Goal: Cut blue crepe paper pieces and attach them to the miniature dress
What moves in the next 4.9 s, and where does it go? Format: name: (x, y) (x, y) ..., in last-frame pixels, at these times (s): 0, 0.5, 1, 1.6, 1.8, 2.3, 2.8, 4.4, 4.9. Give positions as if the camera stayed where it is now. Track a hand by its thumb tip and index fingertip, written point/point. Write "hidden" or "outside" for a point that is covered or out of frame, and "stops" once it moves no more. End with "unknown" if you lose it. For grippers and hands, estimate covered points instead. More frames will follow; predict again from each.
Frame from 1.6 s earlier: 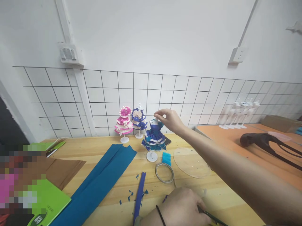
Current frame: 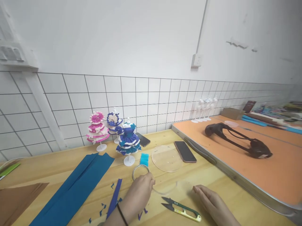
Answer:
yellow and black thread snips: (182, 209) (182, 209) (176, 212) (177, 191) (166, 180) (161, 178) (162, 180) (199, 207) (199, 207)
white tape backing strip: (165, 191) hidden hidden (156, 165) (156, 167) (157, 166) (158, 166) outside hidden
right hand: (196, 189)/(194, 197) (196, 195)/(206, 215) (193, 221)/(188, 224) (183, 196)/(181, 200) (172, 183)/(172, 194) (166, 179)/(168, 192) (167, 180)/(170, 193) outside unknown

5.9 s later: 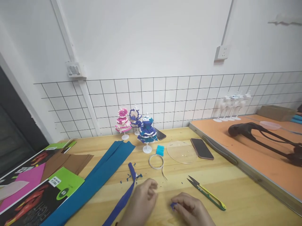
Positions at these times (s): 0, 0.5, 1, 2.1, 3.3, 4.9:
dark blue crepe paper scraps: (173, 205) (161, 198) (147, 179) hidden (150, 184) hidden
left hand: (153, 194)/(157, 188) (141, 168)/(143, 170) (147, 174)/(146, 170) (154, 181)/(155, 183) (152, 180)/(156, 184) (132, 163)/(129, 172)
right hand: (174, 203)/(171, 208) (161, 196)/(159, 200) (149, 177)/(145, 178) (150, 177)/(152, 170) (152, 177)/(153, 183) (189, 178)/(184, 176)

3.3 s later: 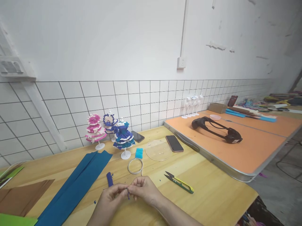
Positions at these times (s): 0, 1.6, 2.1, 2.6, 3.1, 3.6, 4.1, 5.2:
long dark blue crepe paper strip: (110, 180) (110, 180) (110, 180) (110, 180) (110, 180) (110, 180) (112, 184) (136, 169)
left hand: (130, 190)/(134, 193) (106, 177)/(103, 188) (104, 196)/(103, 198) (110, 184)/(110, 188) (131, 196)/(132, 179) (105, 185)/(110, 181) (111, 192)/(112, 198) (113, 185)/(111, 190)
right hand: (129, 187)/(132, 192) (163, 176)/(159, 176) unknown

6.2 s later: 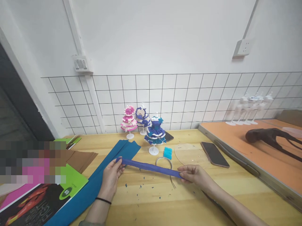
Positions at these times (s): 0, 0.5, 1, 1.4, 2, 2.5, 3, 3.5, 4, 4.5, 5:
long dark blue crepe paper strip: (150, 168) (148, 165) (150, 166) (150, 166) (148, 166) (146, 168) (134, 182) (149, 183) (152, 180) (169, 166) (163, 164)
left hand: (123, 161)/(121, 158) (117, 158)/(116, 157) (118, 159)/(116, 158) (117, 158)/(116, 158) (115, 159)/(114, 158) (112, 159)/(109, 156) (165, 198)/(165, 191) (157, 180)/(155, 188) (164, 192)/(164, 202) (150, 175)/(150, 178) (141, 171)/(140, 170)
right hand: (180, 173)/(178, 172) (175, 168)/(174, 169) (178, 170)/(176, 171) (178, 170)/(175, 170) (177, 170)/(174, 170) (175, 173)/(173, 174) (170, 196)/(168, 198) (176, 168)/(179, 177) (169, 178)/(168, 180) (184, 158)/(180, 158) (187, 155)/(183, 155)

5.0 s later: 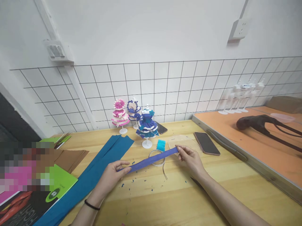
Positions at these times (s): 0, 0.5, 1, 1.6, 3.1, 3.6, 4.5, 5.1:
yellow and black thread snips: (197, 183) (197, 183) (197, 183) (197, 183) (197, 183) (197, 183) (197, 183) (191, 183)
long dark blue crepe paper strip: (149, 161) (147, 171) (138, 184) (140, 178) (152, 151) (137, 163) (135, 176) (139, 171)
left hand: (132, 167)/(131, 165) (140, 172)/(141, 164) (151, 179)/(151, 183) (149, 178)/(151, 180) (134, 164)/(136, 164) (113, 168)/(114, 164) (142, 175)/(143, 180) (145, 170)/(145, 177)
right hand: (178, 147)/(175, 147) (167, 159)/(164, 158) (152, 163)/(148, 165) (149, 163)/(150, 168) (177, 131)/(175, 134) (161, 154)/(161, 155) (160, 158)/(158, 160) (203, 188)/(198, 191)

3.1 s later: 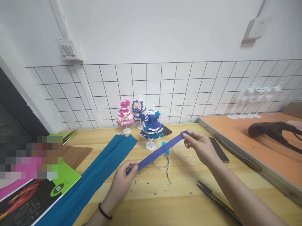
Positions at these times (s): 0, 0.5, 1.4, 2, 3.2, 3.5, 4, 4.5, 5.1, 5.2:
yellow and black thread snips: (215, 199) (215, 199) (215, 199) (199, 191) (156, 176) (156, 176) (155, 183) (155, 191) stops
long dark blue crepe paper strip: (157, 153) (140, 164) (138, 178) (143, 173) (150, 179) (150, 183) (141, 198) (141, 206) stops
left hand: (138, 165)/(140, 165) (116, 167)/(118, 164) (146, 178)/(146, 182) (149, 172)/(149, 180) (155, 179)/(155, 186) (154, 179)/(156, 183) (153, 177)/(155, 175) (156, 183)/(156, 192) (156, 181)/(155, 191) (156, 180)/(155, 190)
right hand: (184, 134)/(182, 137) (166, 156)/(166, 158) (165, 161)/(163, 163) (211, 198)/(205, 199) (161, 178)/(160, 191) (161, 178)/(158, 189) (160, 186)/(154, 193) (161, 195)/(153, 202) (161, 195)/(159, 208) (161, 194)/(158, 207)

